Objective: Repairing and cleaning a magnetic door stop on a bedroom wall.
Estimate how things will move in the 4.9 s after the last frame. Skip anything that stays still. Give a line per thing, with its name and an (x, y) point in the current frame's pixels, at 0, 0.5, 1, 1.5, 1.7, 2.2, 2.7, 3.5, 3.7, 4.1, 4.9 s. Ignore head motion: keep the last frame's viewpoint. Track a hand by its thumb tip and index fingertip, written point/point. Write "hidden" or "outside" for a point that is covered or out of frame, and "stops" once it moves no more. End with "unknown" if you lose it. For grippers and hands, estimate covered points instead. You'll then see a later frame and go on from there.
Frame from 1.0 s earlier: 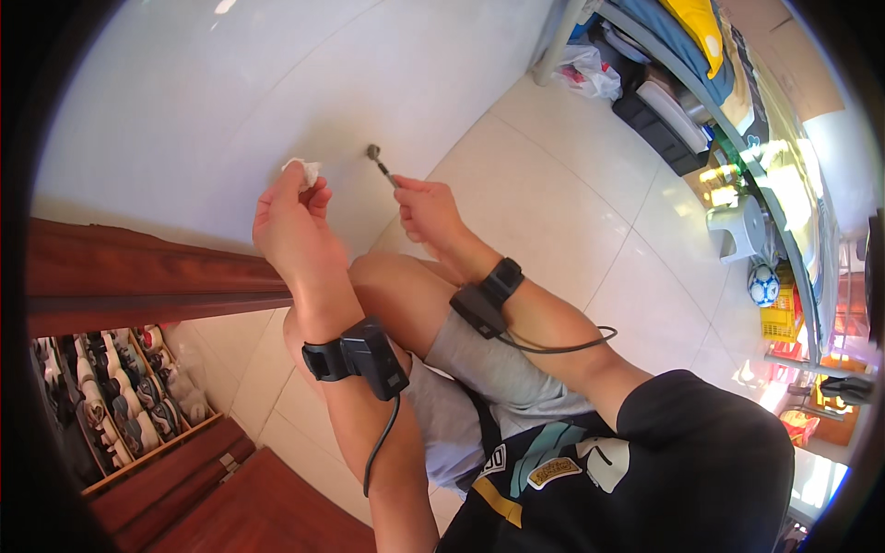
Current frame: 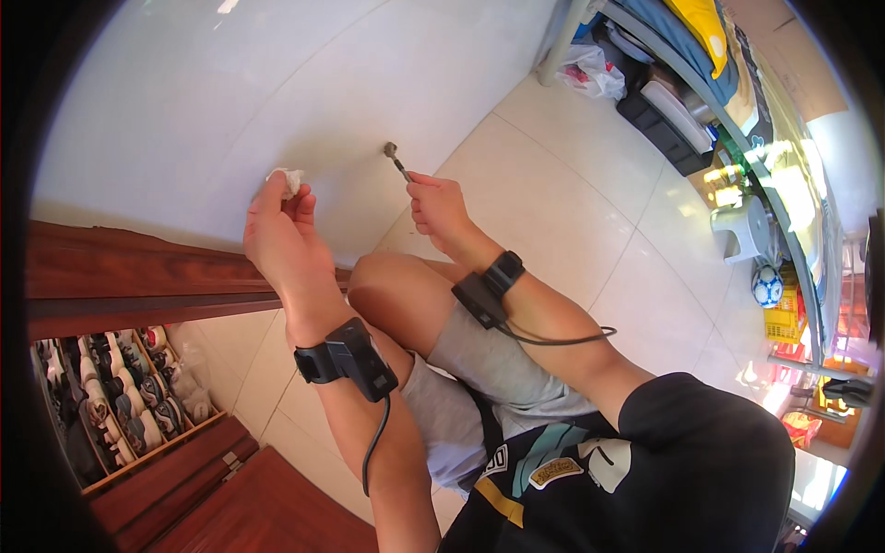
crumpled white tissue: (288, 180) (305, 179) (289, 182) (317, 165) (322, 154) (300, 185) (308, 180) (280, 185) (283, 177) (287, 174) (299, 173)
small dark toothbrush: (401, 167) (386, 179) (396, 170) (401, 180) (410, 181) (392, 156) (387, 136) (333, 120) (357, 162) (366, 158) (370, 136)
left hand: (278, 177)/(282, 178) (290, 173)/(291, 178) (282, 179)/(283, 179) (316, 161)/(320, 174) (325, 152)/(328, 170) (300, 178)/(314, 192) (299, 179)/(307, 195) (273, 183)/(283, 206) (277, 178)/(286, 200) (281, 171)/(291, 193) (289, 168)/(296, 190)
right hand: (408, 186)/(401, 176) (395, 202)/(388, 191) (404, 194)/(398, 182) (413, 198)/(407, 187) (411, 196)/(403, 183) (411, 189)/(405, 167) (432, 175)/(420, 143) (375, 170)/(364, 137) (393, 201)/(382, 175) (398, 198)/(389, 176) (406, 176)/(399, 151)

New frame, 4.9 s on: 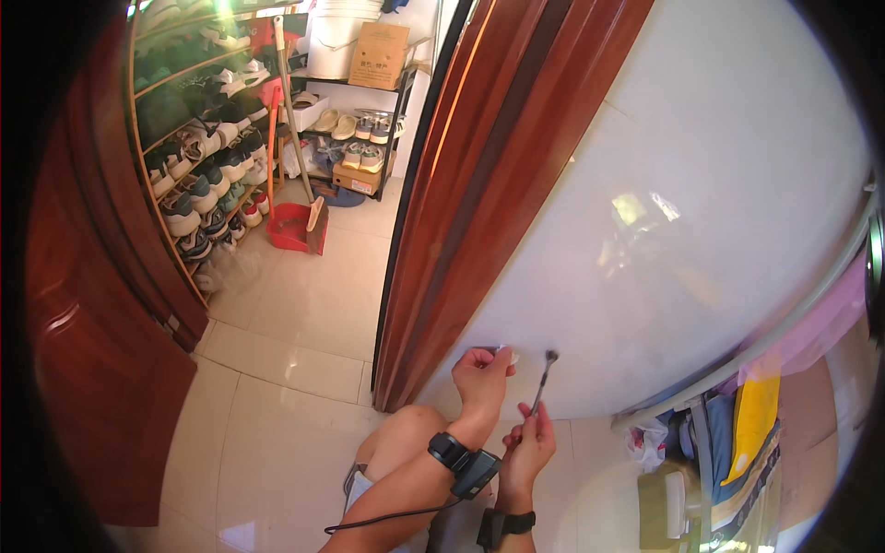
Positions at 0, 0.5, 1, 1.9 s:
small dark toothbrush: (543, 380) (516, 393) (536, 377) (525, 379)
right hand: (537, 417)/(544, 401) (515, 425)/(517, 414) (529, 412)/(532, 399) (523, 409)/(524, 398)

